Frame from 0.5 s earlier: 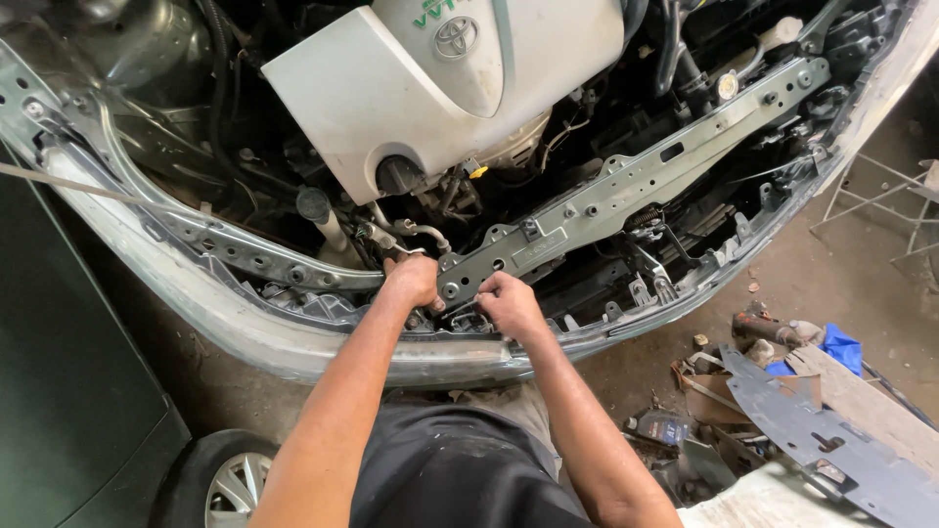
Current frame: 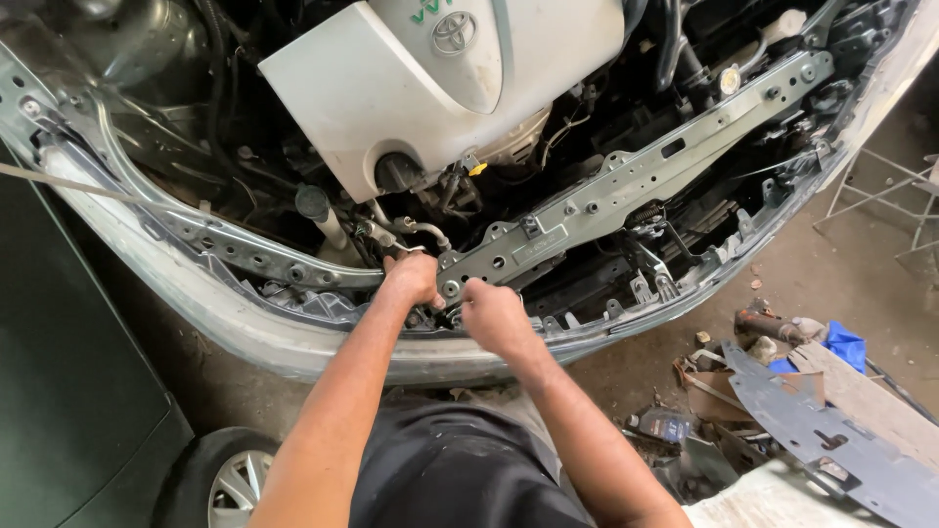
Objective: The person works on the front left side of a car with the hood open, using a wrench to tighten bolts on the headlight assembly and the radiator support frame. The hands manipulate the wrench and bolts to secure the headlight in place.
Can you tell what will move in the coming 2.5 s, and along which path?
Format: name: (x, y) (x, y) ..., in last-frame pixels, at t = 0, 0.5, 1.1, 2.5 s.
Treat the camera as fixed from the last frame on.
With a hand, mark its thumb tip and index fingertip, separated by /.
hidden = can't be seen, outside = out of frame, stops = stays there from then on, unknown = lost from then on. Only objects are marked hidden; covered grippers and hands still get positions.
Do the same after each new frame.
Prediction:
small metal wrench: (453, 308) (461, 306) (428, 309) (460, 300)
right hand: (467, 299)/(466, 297) (480, 295)/(483, 292) (444, 316)/(445, 314) (476, 290)/(476, 288)

